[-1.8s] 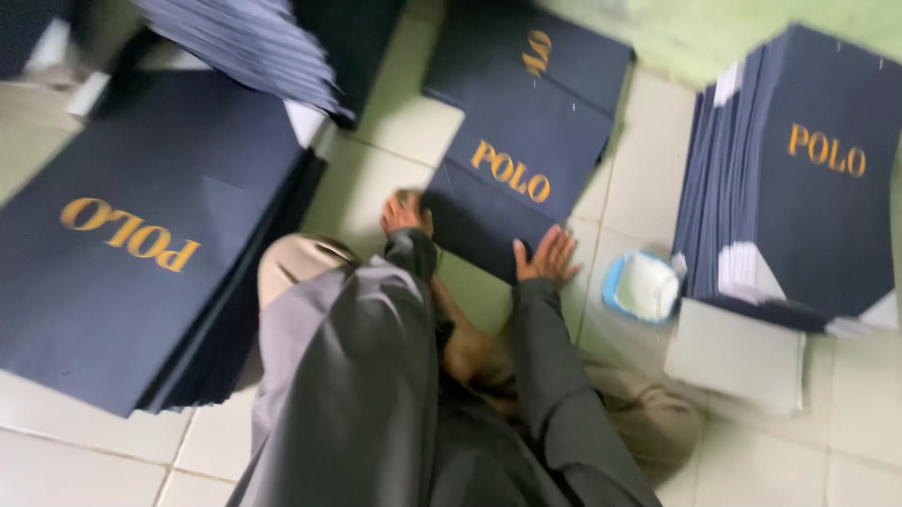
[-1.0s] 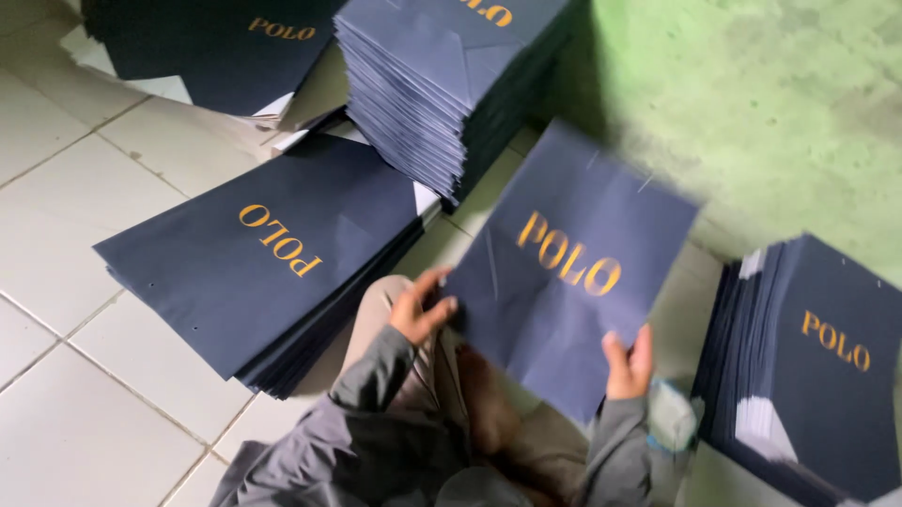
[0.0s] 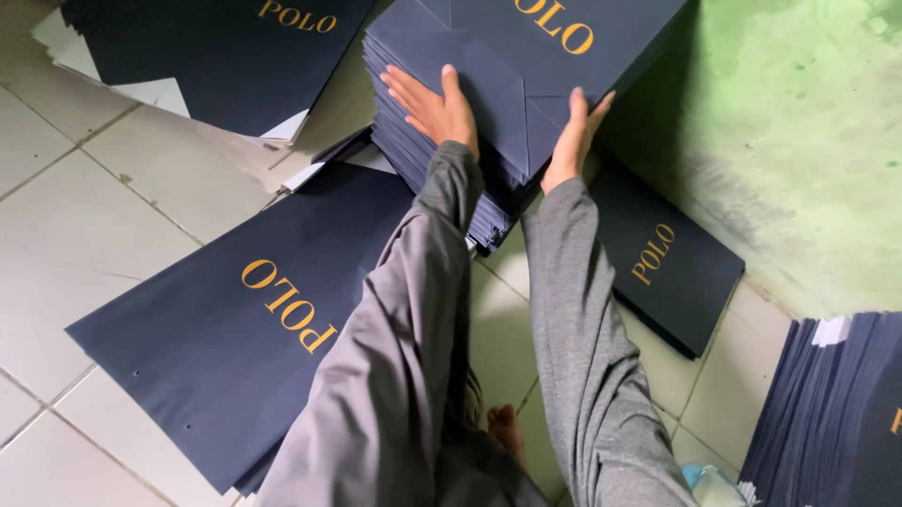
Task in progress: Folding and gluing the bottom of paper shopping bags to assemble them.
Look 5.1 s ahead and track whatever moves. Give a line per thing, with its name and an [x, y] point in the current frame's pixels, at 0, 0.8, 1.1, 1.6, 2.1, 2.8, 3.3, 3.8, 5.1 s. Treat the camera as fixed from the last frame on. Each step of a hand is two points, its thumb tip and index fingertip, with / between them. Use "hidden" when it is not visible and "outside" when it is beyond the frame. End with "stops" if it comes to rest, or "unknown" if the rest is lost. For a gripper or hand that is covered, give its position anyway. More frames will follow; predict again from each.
navy POLO paper bag: [536, 42] [477, 101] [477, 101] [477, 101] [477, 101] hidden hidden hidden hidden
navy POLO paper bag: [657, 256] [657, 256] [657, 256] [679, 253] [656, 339] [600, 346] [595, 349] [596, 340] [597, 341]
left hand: [445, 71]/[386, 69] [534, 298]/[536, 305] [536, 267]/[534, 240] [546, 269]/[540, 248] [520, 324]/[511, 306] [540, 405]/[537, 345] [520, 356]/[525, 326] [519, 353]/[527, 329] [524, 357]/[526, 335]
right hand: [582, 93]/[615, 95] [570, 391]/[565, 386] [653, 345]/[678, 345] [745, 341]/[763, 335] [661, 472]/[672, 448] [581, 416]/[624, 390] [616, 399]/[650, 373] outside outside

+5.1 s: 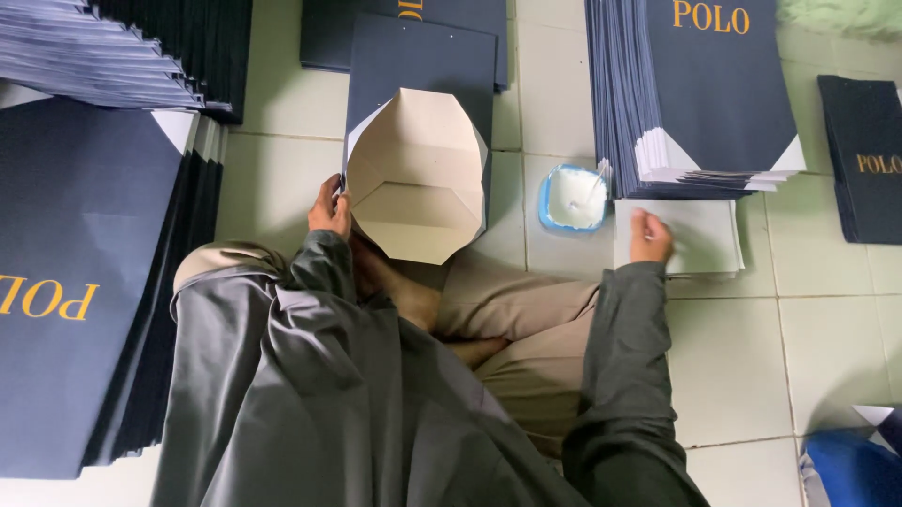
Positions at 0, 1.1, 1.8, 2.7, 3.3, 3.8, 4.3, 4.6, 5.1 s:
navy POLO paper bag: [420, 137] [411, 103] [411, 126] [410, 130] [410, 129] [410, 130] [416, 138] stops
cardboard base insert: [682, 235] [420, 177] [419, 183] stops
left hand: [346, 192]/[338, 173] [342, 193]/[334, 177] [349, 194]/[341, 178] [359, 195]/[345, 177] [362, 195]/[346, 178] [360, 197]/[346, 179] [412, 231]/[405, 209] [405, 234]/[398, 210] [402, 233]/[395, 206]
right hand: [634, 212]/[642, 210] [486, 193]/[490, 172] [384, 228]/[378, 181] [377, 217]/[388, 170] [384, 211]/[406, 161] [385, 212]/[407, 164] [414, 208]/[413, 165] [406, 209]/[411, 163] [403, 207]/[412, 162]

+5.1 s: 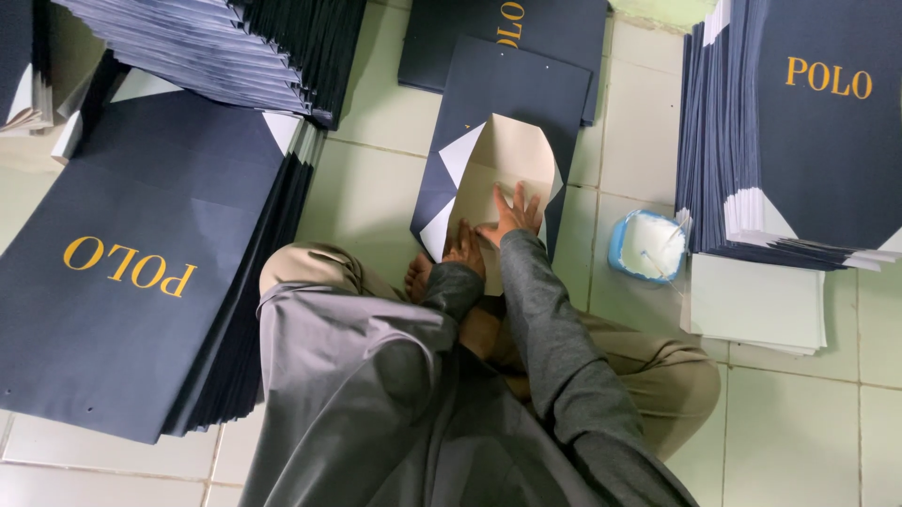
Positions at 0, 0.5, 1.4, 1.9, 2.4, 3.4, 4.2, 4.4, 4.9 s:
thin glue applicator stick: [667, 242] [667, 242] [667, 242] [651, 264] [638, 257] [526, 248] [485, 219] [468, 191] [467, 229]
left hand: [473, 252]/[470, 225] [476, 254]/[473, 224] [473, 261]/[476, 237] [474, 255]/[475, 236] [477, 240]/[475, 237] [483, 262]/[482, 243] [483, 256]/[474, 248] stops
right hand: [481, 228]/[496, 186] [485, 228]/[495, 187] [669, 289]/[683, 272] [662, 278]/[661, 264] [659, 274]/[662, 262] [535, 245]/[531, 243] [497, 229]/[491, 223] [472, 197]/[468, 187] [481, 229]/[474, 226]

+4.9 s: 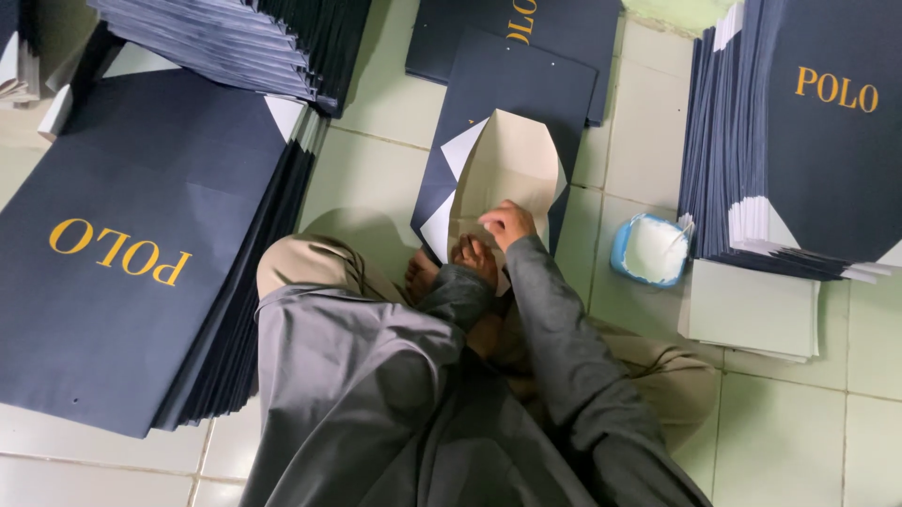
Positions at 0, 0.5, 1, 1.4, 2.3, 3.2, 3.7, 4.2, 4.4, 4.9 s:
thin glue applicator stick: [472, 221] [474, 226] [675, 265] [664, 265] [664, 265] [664, 265] [664, 265] [662, 260] [661, 270] [655, 270]
left hand: [493, 250]/[479, 238] [492, 258]/[482, 244] [488, 249]/[474, 238] [496, 249]/[477, 236] [465, 186]/[468, 153] [476, 179]/[466, 158] [467, 181]/[466, 159] [469, 206]/[459, 169] stops
right hand: [486, 222]/[480, 219] [496, 231]/[489, 229] [691, 279]/[693, 277] [524, 209]/[532, 182] [519, 201]/[536, 175] [527, 153]/[533, 130] [530, 220]/[538, 191] [664, 269]/[680, 250] [671, 289]/[676, 284] [668, 292]/[670, 287]

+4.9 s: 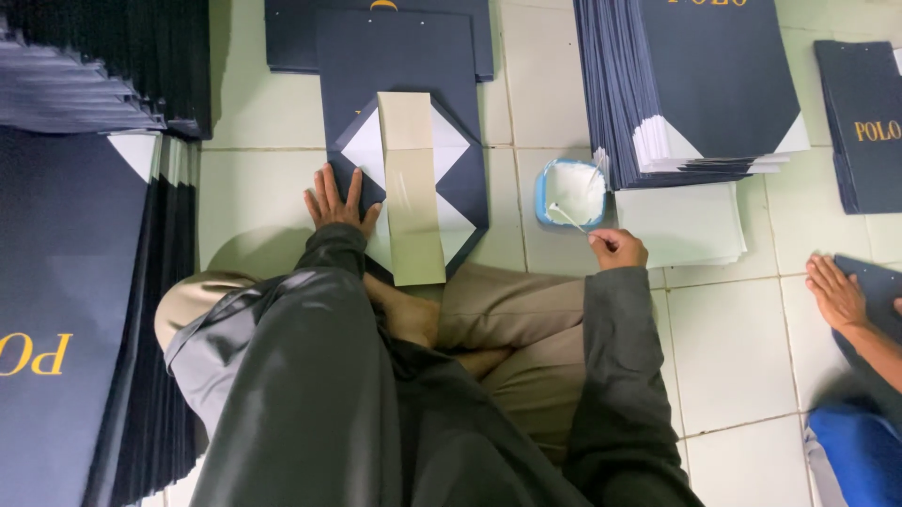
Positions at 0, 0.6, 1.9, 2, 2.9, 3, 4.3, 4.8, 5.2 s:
thin glue applicator stick: [572, 221] [437, 165] [388, 132] [370, 146] [383, 132] [388, 125] [371, 134] [416, 119] [406, 126]
left hand: [378, 209]/[358, 169] [361, 185]/[321, 162] stops
right hand: [591, 239]/[592, 233] [461, 186]/[465, 176] [402, 143]/[397, 141] [385, 163]/[380, 162] [403, 147]/[401, 149] [410, 139]/[407, 138] [393, 153]/[389, 147] [433, 140]/[431, 137] [416, 147]/[414, 145]

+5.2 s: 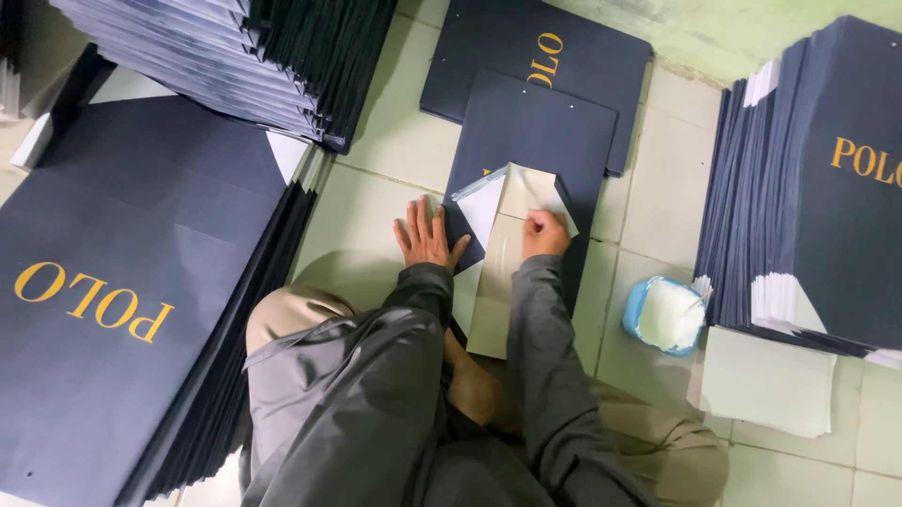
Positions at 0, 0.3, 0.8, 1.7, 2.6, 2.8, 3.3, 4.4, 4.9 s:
thin glue applicator stick: [530, 194] [612, 229] [668, 332] [637, 288] [584, 240] [574, 220] [579, 228] [651, 274] [691, 335]
left hand: [468, 238]/[439, 206] [468, 242]/[455, 192] stops
right hand: [530, 215]/[529, 213] [620, 259]/[623, 252] [675, 345]/[677, 339] [655, 317]/[662, 310] [600, 262]/[602, 256] [586, 235]/[586, 230] [591, 247]/[591, 243] [661, 302]/[663, 295] [696, 351]/[700, 349]

